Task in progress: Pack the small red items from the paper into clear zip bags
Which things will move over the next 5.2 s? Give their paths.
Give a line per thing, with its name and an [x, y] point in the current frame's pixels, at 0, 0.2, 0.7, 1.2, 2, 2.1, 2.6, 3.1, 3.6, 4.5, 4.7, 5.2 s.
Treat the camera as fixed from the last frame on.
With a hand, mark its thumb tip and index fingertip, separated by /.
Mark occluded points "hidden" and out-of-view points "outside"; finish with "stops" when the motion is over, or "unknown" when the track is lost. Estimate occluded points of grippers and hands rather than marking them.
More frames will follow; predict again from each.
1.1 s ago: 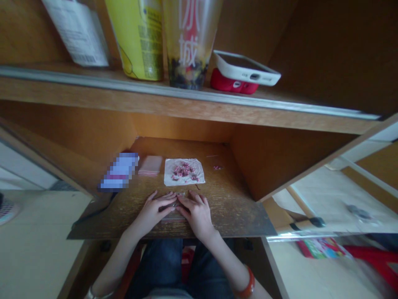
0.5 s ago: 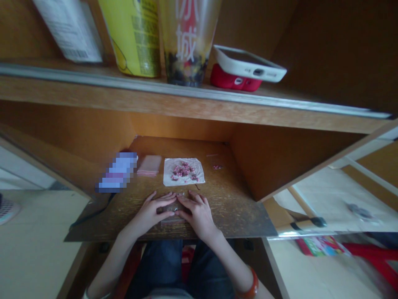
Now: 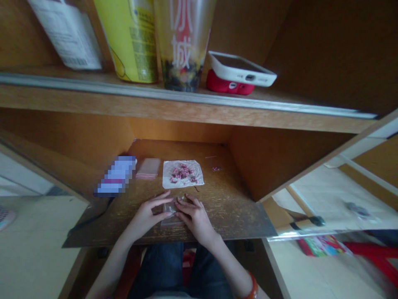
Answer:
clear zip bag: [172, 212] [171, 209] [158, 173] [147, 168] stops
clear zip bag with red items: [213, 164] [213, 164] [213, 164] [213, 164] [213, 162] [214, 161] [193, 165] [178, 157] [189, 164] [195, 167] stops
left hand: [170, 212]/[174, 200] [164, 205]/[164, 195] [152, 177]/[153, 167] [147, 174]/[152, 167] [161, 168]/[162, 155] [170, 170]/[172, 157] [187, 162]/[188, 160] [181, 158]/[176, 166] [190, 179]/[191, 183] [182, 170]/[182, 176] [182, 170]/[182, 173] [184, 171]/[188, 167]
right hand: [177, 213]/[173, 203] [177, 209]/[172, 204] [166, 172]/[161, 171] [152, 173]/[150, 166] [209, 162]/[211, 161] [210, 162]/[209, 162] [196, 159]/[192, 160] [194, 158]/[197, 159] [191, 174]/[191, 183] [189, 172]/[188, 181] [188, 171]/[189, 181] [186, 171]/[186, 177]

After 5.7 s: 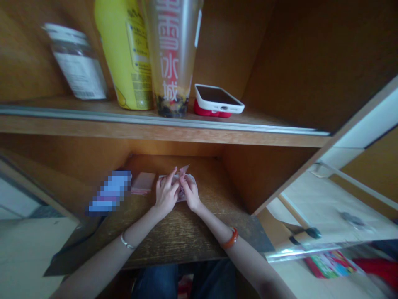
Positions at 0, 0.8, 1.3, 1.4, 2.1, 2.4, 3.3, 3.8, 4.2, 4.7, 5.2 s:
left hand: [178, 185]/[184, 176] [177, 184]/[177, 177] [180, 183]/[181, 180] [179, 182]/[181, 180] [176, 181]/[178, 178] [170, 178]/[172, 175] stops
right hand: [181, 178]/[177, 176] [178, 184]/[191, 168] [177, 189]/[188, 170] [176, 188]/[189, 169] [175, 189]/[187, 170] [179, 184]/[183, 173] [186, 179]/[183, 176] [185, 178]/[181, 176] [189, 177]/[187, 168] [189, 177]/[186, 172] [188, 177]/[184, 173]

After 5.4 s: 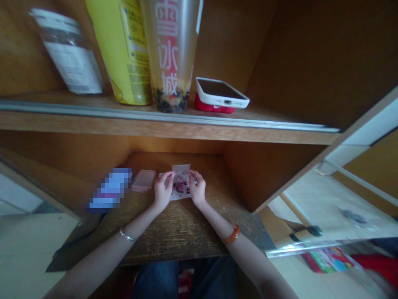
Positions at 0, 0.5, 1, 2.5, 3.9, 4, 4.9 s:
clear zip bag with red items: [181, 174] [181, 173] [181, 173] [176, 178] [179, 166] stops
right hand: [190, 173]/[186, 172] [188, 174]/[185, 173] [187, 176]/[186, 173] [183, 178]/[182, 178] [185, 175]/[182, 175] stops

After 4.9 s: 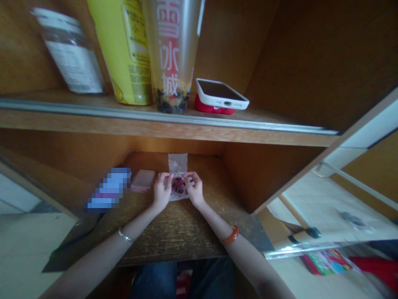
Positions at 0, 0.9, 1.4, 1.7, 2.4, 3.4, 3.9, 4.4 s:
clear zip bag with red items: [178, 164] [176, 166] [177, 166] [177, 167] [179, 167] [180, 168] [177, 166] [160, 166]
left hand: [171, 175]/[172, 178] [174, 176]/[174, 177] [175, 177]/[176, 178] [176, 178]/[177, 179] [175, 178]/[177, 182] [174, 177]/[170, 182] [169, 174]/[167, 179] [151, 172]/[150, 176]
right hand: [186, 176]/[184, 177] [183, 177]/[181, 178] [183, 178]/[180, 180] [181, 179]/[179, 180] [180, 181]/[179, 182] [179, 180]/[178, 189] [180, 177]/[180, 188] [181, 178]/[179, 180]

